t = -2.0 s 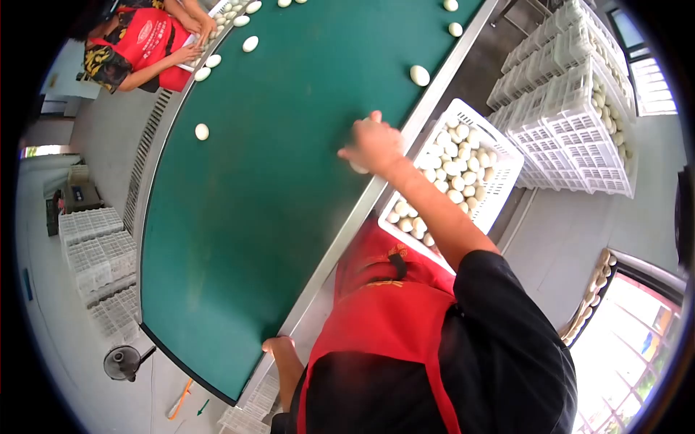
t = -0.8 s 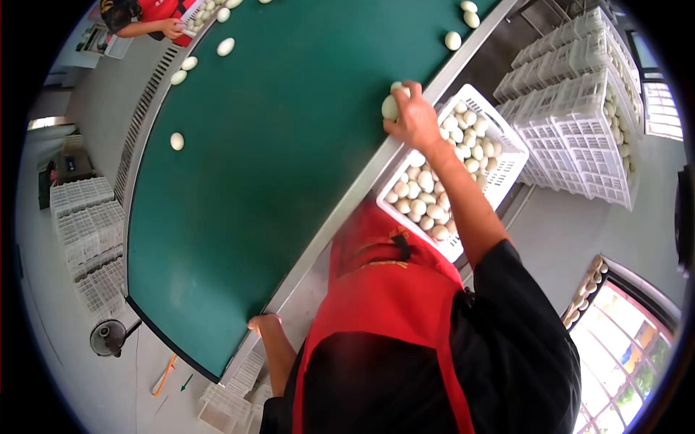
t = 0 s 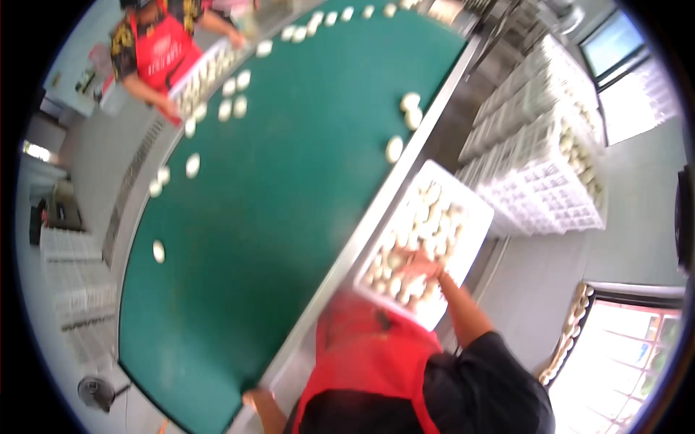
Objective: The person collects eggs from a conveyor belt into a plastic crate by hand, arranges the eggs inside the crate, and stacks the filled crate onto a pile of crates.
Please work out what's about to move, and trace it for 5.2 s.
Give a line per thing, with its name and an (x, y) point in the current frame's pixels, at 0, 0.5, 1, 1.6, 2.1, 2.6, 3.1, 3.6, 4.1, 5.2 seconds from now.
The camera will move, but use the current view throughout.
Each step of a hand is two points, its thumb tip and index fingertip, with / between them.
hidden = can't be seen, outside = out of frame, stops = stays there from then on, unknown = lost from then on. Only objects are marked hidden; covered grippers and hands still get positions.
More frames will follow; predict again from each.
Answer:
handful of pale eggs: (403, 260) (383, 274) (376, 281) (381, 275) hidden hidden hidden hidden hidden hidden
handful of pale eggs: (412, 111) (412, 111) (412, 111) (412, 111) (412, 111) (412, 111) (336, 187) (290, 223) (291, 263) (448, 193)
left hand: (236, 367)/(246, 366) (237, 357)/(248, 357) (236, 359)/(248, 358) (241, 370)/(253, 368) (246, 403)/(255, 399) (238, 398)/(248, 396) (235, 389)/(247, 388) (230, 379)/(246, 379) (232, 381)/(242, 384) (227, 365)/(231, 366)
right hand: (399, 271)/(395, 251) (375, 284)/(378, 264) (371, 294)/(371, 275) (387, 285)/(379, 263) (423, 263)/(420, 259) (420, 291)/(425, 283) (330, 207)/(335, 184) (310, 234)/(299, 229) (300, 297)/(289, 283) (445, 203)/(454, 193)

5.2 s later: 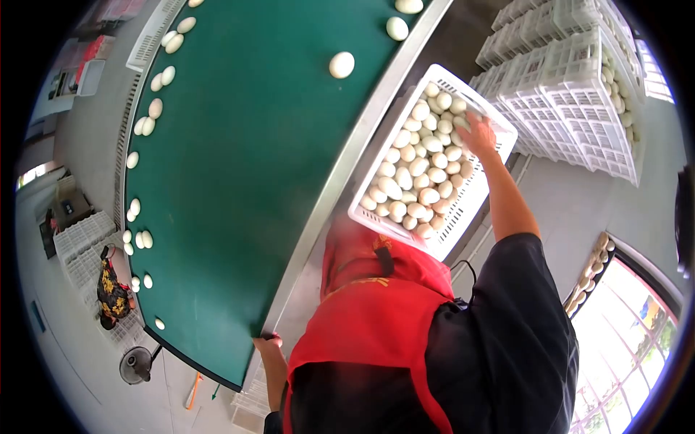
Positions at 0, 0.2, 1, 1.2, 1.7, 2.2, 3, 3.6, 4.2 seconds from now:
handful of pale eggs: (371, 46) (371, 46) (245, 137) (211, 232) (169, 284) (174, 274) (240, 309) (491, 215) (501, 158)
handful of pale eggs: (143, 240) (143, 240) (143, 240) (143, 240) (143, 240) (134, 296) (161, 309) (164, 313) (423, 169)
left hand: (254, 329)/(257, 327) (253, 329)/(257, 326) (265, 331)/(276, 335) (276, 339)/(287, 353) (176, 301)/(170, 319) (149, 269)/(149, 280) (164, 275)/(165, 275) (147, 273)/(149, 267) (438, 179)/(426, 162)
right hand: (459, 128)/(470, 114) (469, 127)/(477, 115) (305, 111)/(313, 79) (283, 184)/(271, 157) (278, 214)/(267, 196) (283, 227)/(274, 208) (261, 299)/(257, 277) (466, 175)/(477, 164) (464, 156)/(471, 143)

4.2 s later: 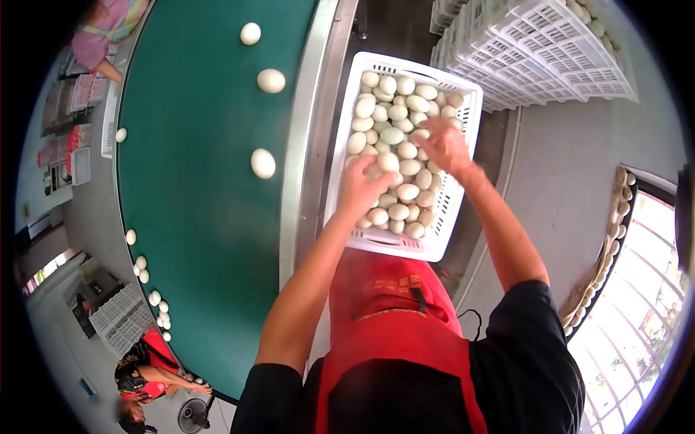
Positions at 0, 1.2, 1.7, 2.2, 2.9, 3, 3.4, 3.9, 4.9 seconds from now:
handful of pale eggs: (270, 80) (239, 129) (218, 127) (203, 153) (191, 212) (201, 214) (229, 233) (430, 167) hidden
handful of pale eggs: (263, 164) (254, 205) (183, 274) (158, 303) (169, 306) (177, 302) (210, 278) (390, 168) hidden
left hand: (391, 175)/(377, 160) (269, 197)/(254, 193) (168, 300)/(162, 312) (151, 291)/(152, 300) (171, 302)/(168, 302) (178, 297)/(174, 297) (213, 275)/(209, 268) (398, 181)/(389, 165) (192, 204)/(162, 217)
right hand: (418, 138)/(423, 121) (255, 133)/(247, 126) (236, 135)/(228, 121) (233, 156)/(220, 144) (221, 215)/(208, 202) (230, 221)/(218, 208) (246, 245)/(233, 227) (422, 175)/(426, 157) (314, 134)/(315, 108)

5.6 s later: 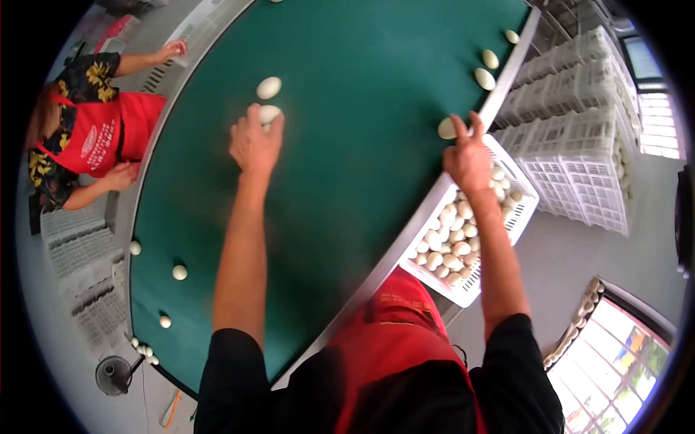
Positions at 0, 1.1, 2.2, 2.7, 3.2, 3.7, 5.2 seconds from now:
handful of pale eggs: (264, 117) (384, 224) hidden hidden hidden hidden hidden
handful of pale eggs: (452, 132) (426, 249) hidden hidden hidden hidden hidden
handful of pale eggs: (268, 88) (268, 88) (268, 88) (268, 88) (225, 233) (173, 161) (438, 284)
handful of pale eggs: (488, 69) (488, 69) (488, 69) (488, 69) (390, 173) (357, 212) (507, 196)
left hand: (281, 118)/(258, 108) (397, 212)/(387, 206) (422, 282)/(417, 269) (271, 278)/(239, 277) (232, 224)/(224, 227) (173, 171)/(153, 155) (445, 293)/(446, 270)
right hand: (458, 149)/(456, 118) (414, 270)/(407, 242) (503, 193)/(503, 182) (425, 167)/(452, 136) (379, 203)/(380, 177) (357, 228)/(356, 206) (511, 205)/(516, 194)

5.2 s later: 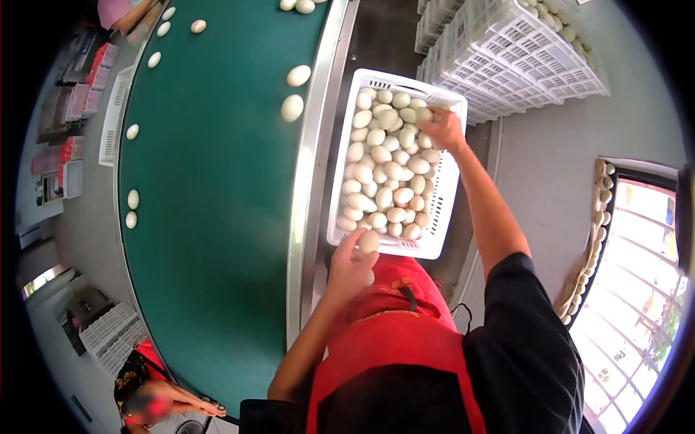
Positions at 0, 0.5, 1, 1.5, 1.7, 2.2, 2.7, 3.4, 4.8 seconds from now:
handful of pale eggs: (368, 247) (363, 236) (371, 224) (364, 193) (366, 193) hidden hidden hidden hidden
handful of pale eggs: (294, 92) (294, 92) (294, 92) (294, 92) (294, 92) (294, 92) (294, 92) (228, 232) (248, 218)
handful of pale eggs: (302, 4) (302, 4) (302, 4) (302, 4) (302, 4) (302, 4) (302, 4) (254, 147) (396, 164)
left hand: (373, 255)/(364, 230) (377, 237)/(365, 220) (380, 227)/(369, 211) (369, 194)/(360, 176) (373, 193)/(357, 172) (347, 188)/(346, 181) (336, 220)/(323, 207) (265, 221)/(245, 217) (262, 229)/(247, 218)
right hand: (419, 124)/(426, 109) (391, 113)/(386, 96) (386, 120)/(392, 105) (402, 96)/(406, 93) (397, 126)/(399, 122) (358, 164)/(363, 161) (363, 150)/(366, 136) (272, 161)/(249, 137) (388, 185)/(385, 169)

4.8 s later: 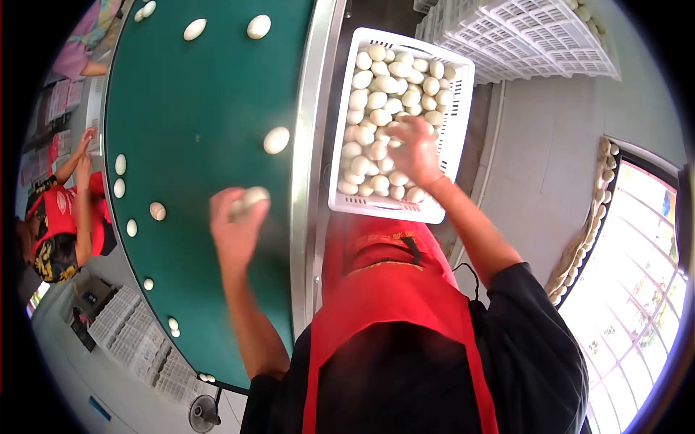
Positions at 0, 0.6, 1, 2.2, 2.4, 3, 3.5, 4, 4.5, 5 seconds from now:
handful of pale eggs: (250, 201) (387, 178) hidden hidden hidden hidden hidden hidden hidden hidden
handful of pale eggs: (276, 140) (276, 140) (276, 140) (216, 108) (284, 87) hidden hidden hidden hidden hidden
pinkish and pale eggs: (157, 210) (157, 210) (157, 210) (174, 199) (220, 166) hidden hidden hidden hidden hidden
white egg: (194, 29) (194, 29) (194, 29) (194, 29) (194, 29) (194, 29) (180, 188) (205, 199) (508, 226) (549, 284)
left hand: (263, 205)/(247, 195) (389, 198)/(386, 184) (298, 218)/(281, 208) (182, 194)/(177, 191) (260, 180)/(254, 163) (322, 198)/(311, 180) (196, 185)/(180, 176) (225, 196)/(205, 175) (494, 230)/(489, 194) (521, 268)/(541, 243)
right hand: (392, 151)/(388, 135) (431, 156)/(429, 148) (312, 174)/(297, 154) (238, 117)/(229, 99) (296, 104)/(306, 82) (390, 146)/(396, 128) (387, 197)/(387, 187) (361, 208)/(358, 196) (516, 259)/(516, 225) (547, 292)/(549, 281)

